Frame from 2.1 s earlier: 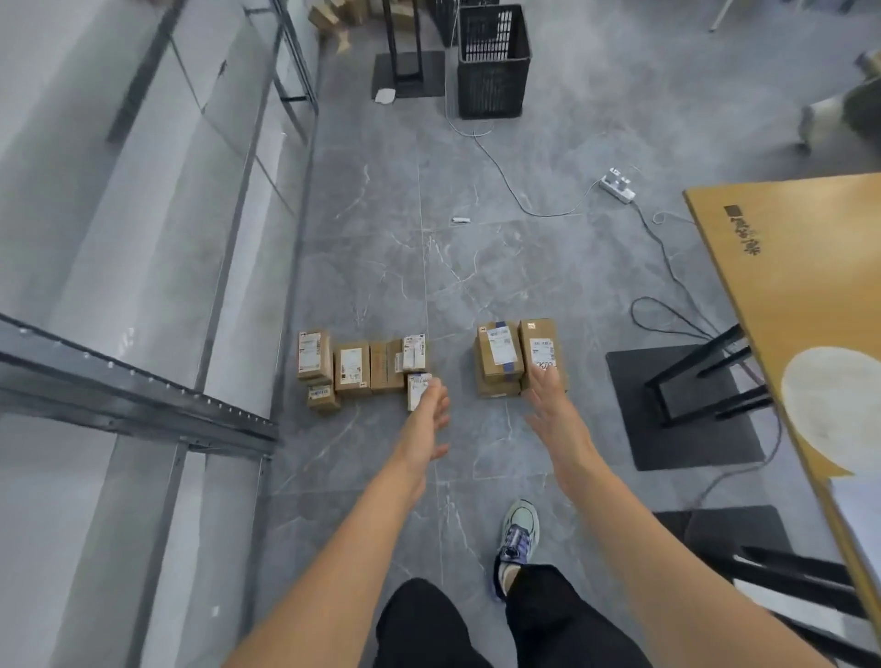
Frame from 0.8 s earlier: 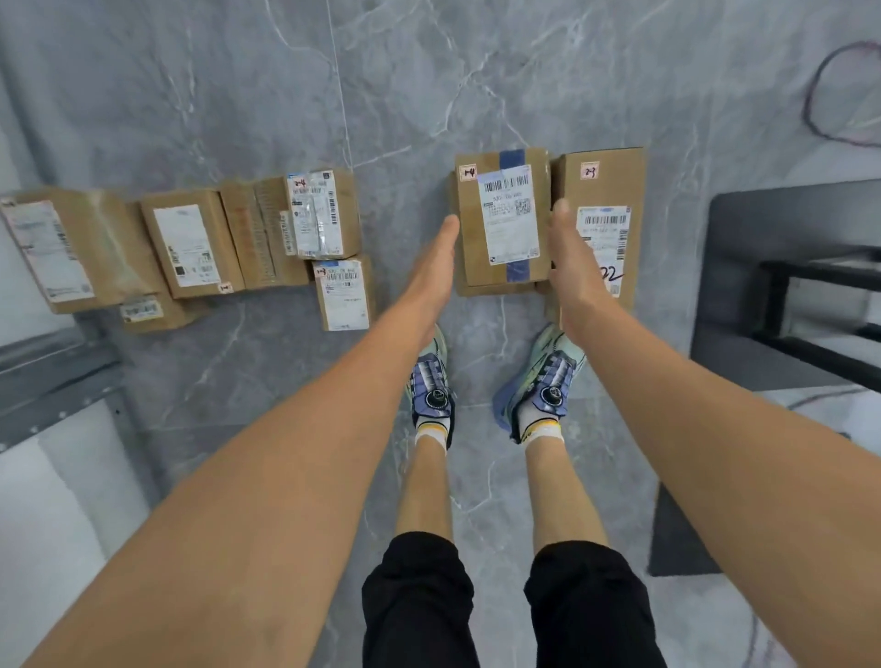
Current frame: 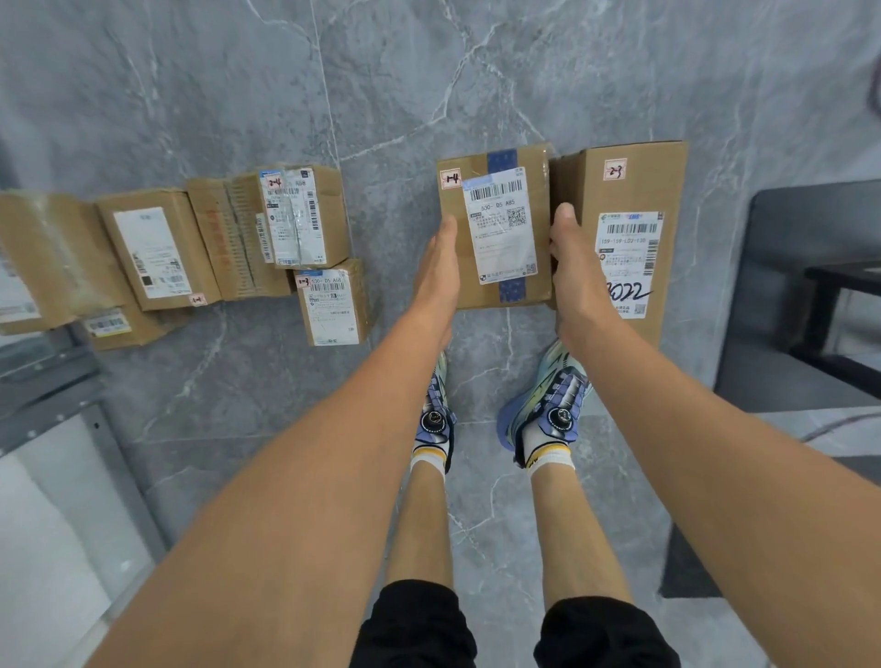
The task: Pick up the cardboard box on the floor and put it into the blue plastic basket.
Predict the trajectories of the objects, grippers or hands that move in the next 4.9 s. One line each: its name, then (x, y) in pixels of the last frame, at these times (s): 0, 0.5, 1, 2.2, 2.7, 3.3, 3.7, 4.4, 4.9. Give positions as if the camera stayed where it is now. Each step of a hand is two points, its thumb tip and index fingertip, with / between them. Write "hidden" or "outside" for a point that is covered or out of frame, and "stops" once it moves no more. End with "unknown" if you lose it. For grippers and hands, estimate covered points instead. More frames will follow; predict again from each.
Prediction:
cardboard box with blue tape: (496, 227) (483, 217) outside hidden hidden outside outside outside outside
left hand: (451, 216)/(457, 226) (426, 214)/(452, 222) unknown
right hand: (562, 205)/(534, 208) (548, 185)/(507, 201) unknown

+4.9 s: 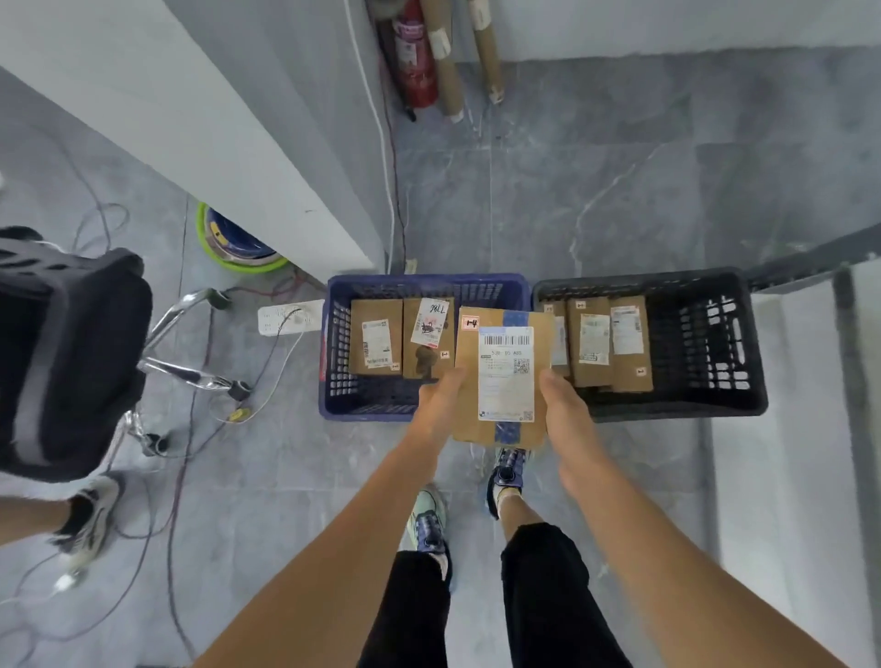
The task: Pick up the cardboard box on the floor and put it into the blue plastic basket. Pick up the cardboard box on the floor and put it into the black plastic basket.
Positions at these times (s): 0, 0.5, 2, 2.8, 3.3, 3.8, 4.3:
cardboard box with blue tape: (502, 377) (487, 333) (477, 325) (480, 339) (480, 339) hidden hidden
left hand: (468, 363)/(463, 380) (466, 322)/(463, 343) (477, 325)/(473, 327) (671, 111)/(638, 135) unknown
right hand: (547, 372)/(529, 379) (508, 327)/(495, 336) (496, 310)/(485, 319) (861, 155)/(806, 149) unknown

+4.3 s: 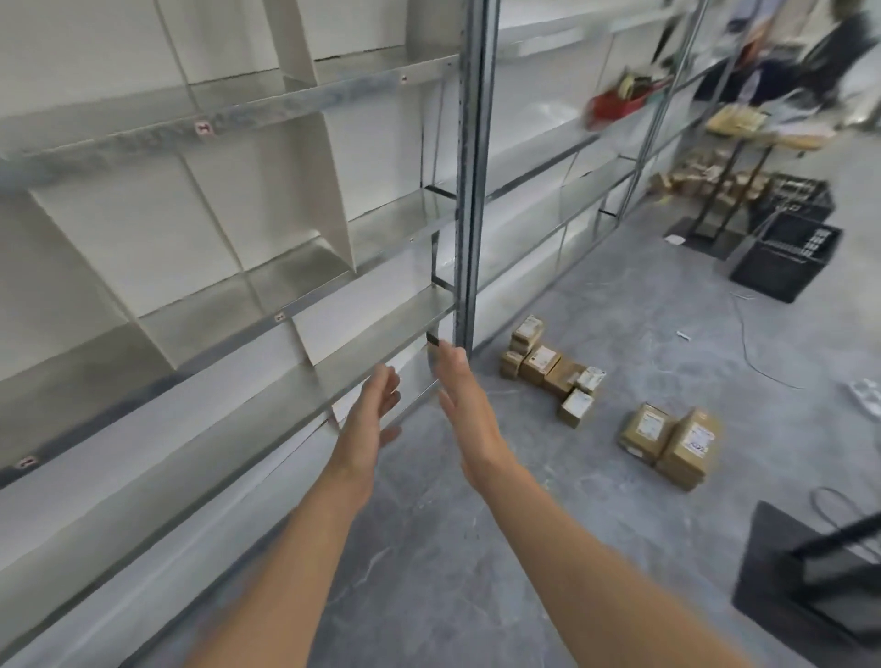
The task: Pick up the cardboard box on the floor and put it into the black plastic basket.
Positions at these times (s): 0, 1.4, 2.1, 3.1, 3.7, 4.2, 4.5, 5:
small cardboard box with white label: (541, 362) (541, 362) (541, 362) (541, 362) (542, 362) (546, 357) (559, 340) (577, 261)
left hand: (381, 364)/(401, 366) (543, 264)/(542, 283) (561, 278)/(557, 295) (545, 355)/(537, 358) (545, 357)/(530, 355) (549, 343)/(534, 350) (559, 326)/(544, 331) (576, 241)/(561, 248)
right hand: (447, 347)/(437, 338) (594, 258)/(587, 278) (595, 276)/(593, 292) (564, 350)/(558, 363) (562, 355)/(555, 364) (567, 354)/(557, 356) (579, 331)/(565, 334) (601, 245)/(585, 262)

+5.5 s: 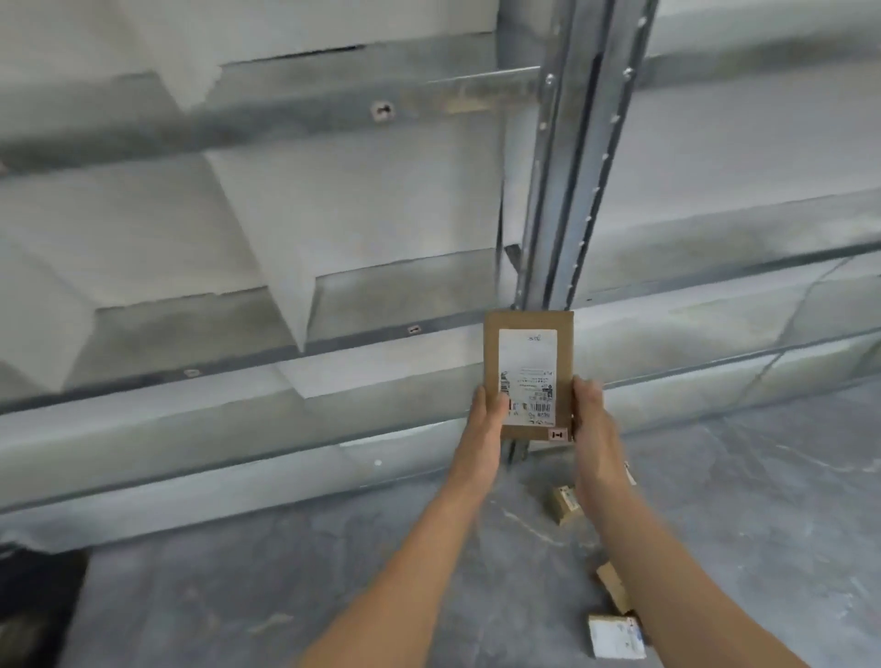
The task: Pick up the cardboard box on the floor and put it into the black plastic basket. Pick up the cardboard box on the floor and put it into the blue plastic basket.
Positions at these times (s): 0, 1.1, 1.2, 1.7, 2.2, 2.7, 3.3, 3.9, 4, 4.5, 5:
small cardboard box with white label: (529, 375) outside outside outside outside outside outside outside outside outside outside
left hand: (507, 390)/(480, 381) outside outside outside outside outside outside outside outside outside outside
right hand: (593, 382)/(543, 389) outside outside outside outside outside outside outside outside outside outside

